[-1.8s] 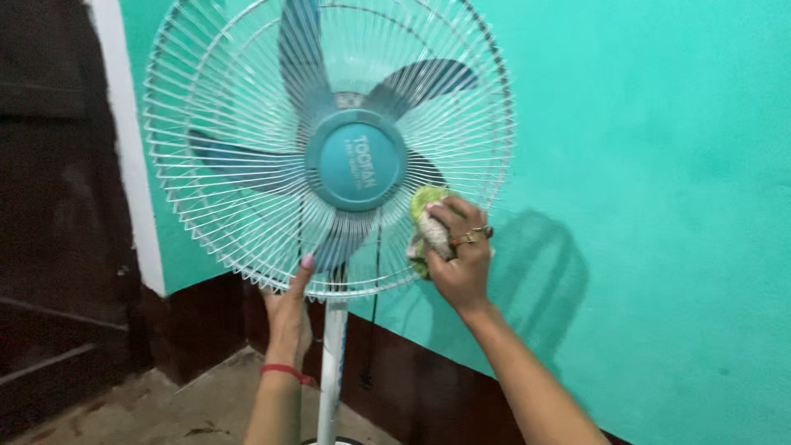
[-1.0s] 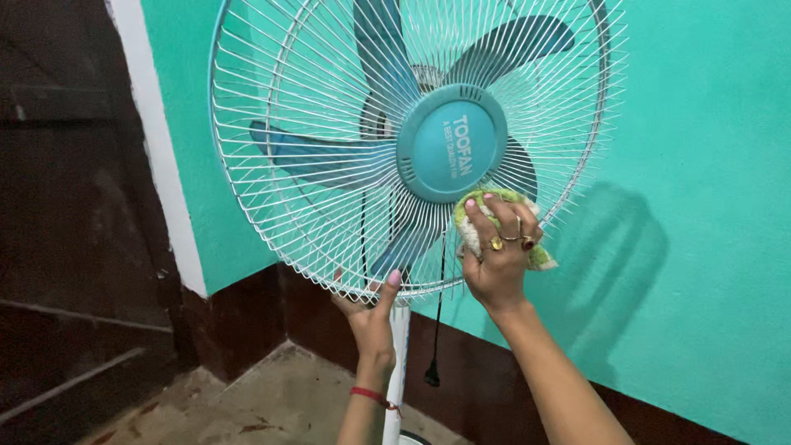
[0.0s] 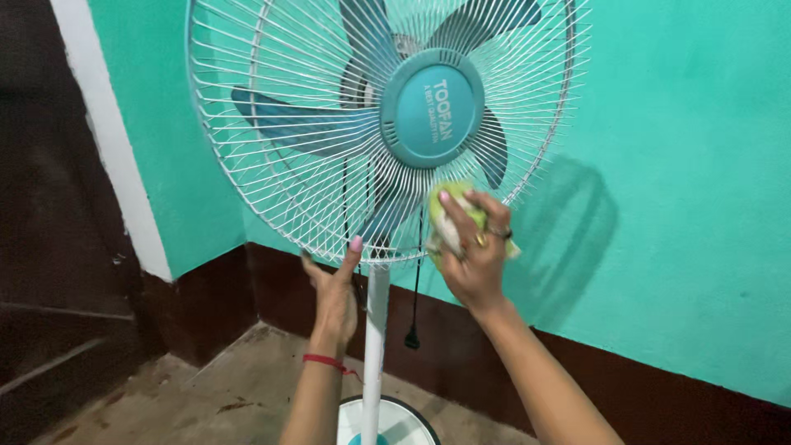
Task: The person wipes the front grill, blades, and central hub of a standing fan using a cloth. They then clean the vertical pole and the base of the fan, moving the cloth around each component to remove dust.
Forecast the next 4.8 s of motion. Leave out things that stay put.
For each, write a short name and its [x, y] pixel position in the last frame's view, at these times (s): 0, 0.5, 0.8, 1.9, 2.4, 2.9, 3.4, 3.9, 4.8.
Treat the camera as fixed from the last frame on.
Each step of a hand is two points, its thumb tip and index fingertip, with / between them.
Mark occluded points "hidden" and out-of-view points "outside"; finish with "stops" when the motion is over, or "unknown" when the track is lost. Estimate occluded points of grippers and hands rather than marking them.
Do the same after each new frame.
green and white cloth: [455, 218] [439, 204] [436, 217] [400, 208] [391, 243] [370, 255] [373, 192] [350, 218] [348, 178]
blue and white standing fan: [426, 111] [430, 116] [433, 114] [419, 115] [424, 112] [416, 117] [425, 109] [428, 108] [410, 115]
left hand: [361, 250]/[301, 255] [316, 208]/[262, 194] [316, 211]/[264, 194] [310, 212]/[260, 196] [312, 210]/[258, 194] [305, 207]/[235, 209] [275, 145]/[233, 140] [281, 148]/[240, 144] [262, 151]/[225, 149]
right hand: [447, 235]/[443, 202] [424, 216]/[418, 182] [425, 226]/[424, 196] [391, 215]/[383, 175] [378, 255]/[367, 222] [357, 281]/[338, 259] [370, 192]/[374, 146] [337, 227]/[325, 192] [344, 174]/[360, 129]

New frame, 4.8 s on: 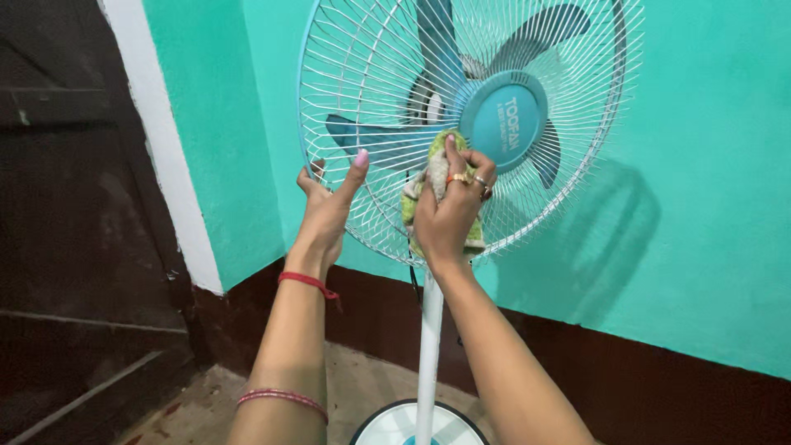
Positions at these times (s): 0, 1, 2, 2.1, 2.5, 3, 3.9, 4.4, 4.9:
green and white cloth: [435, 185] [388, 204] [397, 149] [404, 151] [463, 172] [518, 116] [544, 123] [537, 166] [520, 194]
left hand: [365, 162]/[308, 161] [301, 156]/[317, 168] [319, 163]/[316, 175] [306, 167]/[318, 170] [374, 178]/[305, 165] [372, 180]/[314, 165] [378, 186]/[320, 167] [411, 206]/[309, 178] [410, 207]/[311, 182]
right hand: [429, 181]/[450, 139] [383, 219]/[371, 185] [380, 168]/[366, 105] [379, 179]/[352, 123] [460, 198]/[423, 175] [495, 146]/[468, 115] [542, 118]/[538, 82] [534, 166]/[545, 128] [512, 193]/[518, 168]

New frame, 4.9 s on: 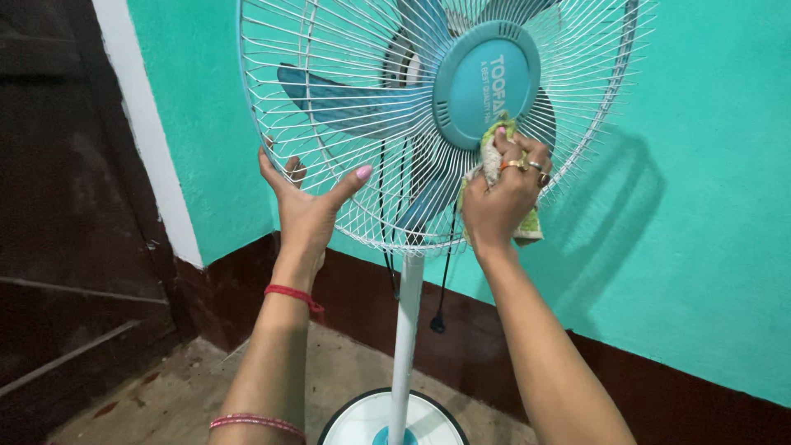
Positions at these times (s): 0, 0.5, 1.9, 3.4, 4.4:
green and white cloth: [497, 167] [475, 180] [486, 176] [527, 135] [482, 127]
blue and white standing fan: [478, 89] [465, 89] [463, 97] stops
left hand: [365, 175]/[260, 145] [349, 172]/[253, 139] [343, 180]/[250, 149] [336, 185]/[246, 156] [337, 188]/[249, 161]
right hand: [488, 166]/[496, 136] [467, 194]/[451, 161] [467, 202]/[435, 177] [496, 172]/[470, 153] [457, 112]/[484, 72]

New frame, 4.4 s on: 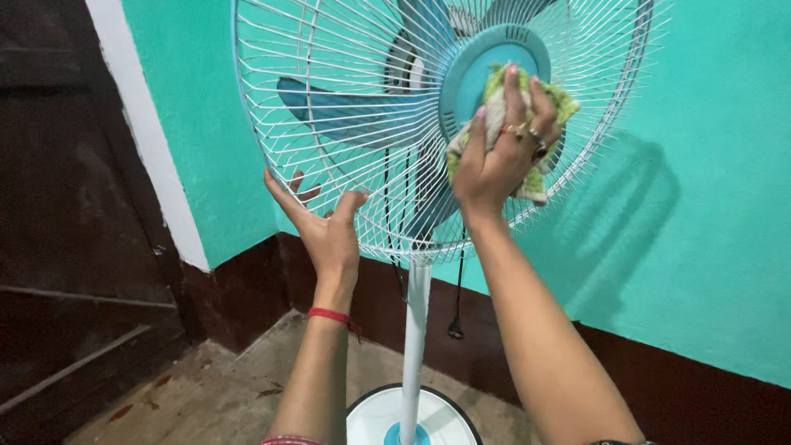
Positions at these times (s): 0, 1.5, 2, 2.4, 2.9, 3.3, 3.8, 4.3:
green and white cloth: [509, 126] [428, 235] [455, 254] [525, 255] [449, 280] [411, 349] [454, 276] [478, 283]
blue and white standing fan: [486, 93] [491, 92] [489, 85] [495, 91] [491, 105] [504, 103] [500, 56] [433, 73]
left hand: [357, 192]/[266, 165] [363, 191]/[277, 158] [355, 186]/[258, 162] [353, 198]/[274, 166] [347, 207]/[271, 177] [353, 204]/[285, 184] [419, 250]/[392, 239] [406, 277]/[404, 265]
right hand: [482, 111]/[512, 69] [375, 265]/[359, 259] [415, 283]/[395, 269] [532, 251]/[562, 225] [454, 279]/[481, 249] [427, 340]/[432, 313] [465, 273]/[470, 241] [491, 270]/[475, 250]

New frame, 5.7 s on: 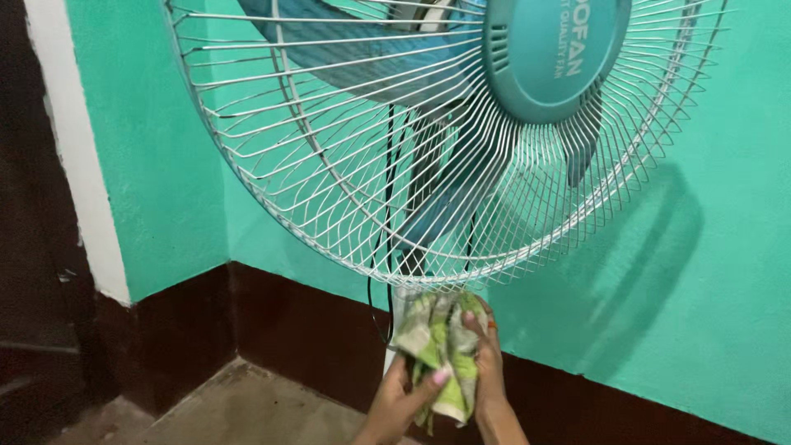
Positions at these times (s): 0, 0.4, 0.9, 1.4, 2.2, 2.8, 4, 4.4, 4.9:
green and white cloth: [441, 346] [440, 320] [412, 274] [412, 245] [409, 237] [415, 202] [414, 208] [411, 287] [438, 275]
left hand: [439, 373]/[431, 336] [406, 317]/[399, 294] [375, 280]/[390, 265] [388, 293]/[399, 272] [374, 290]/[379, 265] [368, 298]/[379, 276] [371, 282]/[380, 257] [362, 275]/[384, 260] [368, 268]/[386, 245]
right hand: [472, 320]/[471, 303] [445, 336]/[458, 309] [388, 309]/[398, 281] [394, 291]/[394, 276] [391, 295]/[388, 279] [396, 305]/[392, 286] [391, 285]/[393, 263] [397, 327]/[393, 301] [416, 297]/[438, 276]

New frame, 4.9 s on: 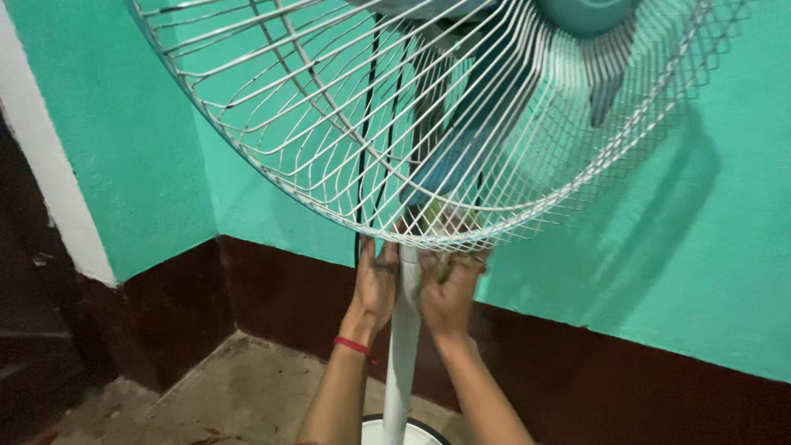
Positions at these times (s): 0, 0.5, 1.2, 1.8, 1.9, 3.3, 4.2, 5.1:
green and white cloth: [447, 235] [447, 233] [440, 273] [439, 272] [436, 284] [419, 346] [417, 346] [416, 352]
left hand: [370, 234]/[386, 209] [370, 230]/[417, 215] [417, 243]/[426, 227] [427, 234]/[426, 204] [426, 233]/[429, 214] [417, 252]/[429, 272] [405, 288]/[419, 296] [409, 317]/[419, 319]
right hand: [426, 260]/[448, 236] [408, 273]/[414, 247] [403, 304]/[426, 269] [448, 266]/[435, 262] [445, 274]/[429, 277] [400, 381]/[398, 351] [416, 345]/[421, 332] [387, 367]/[408, 351]

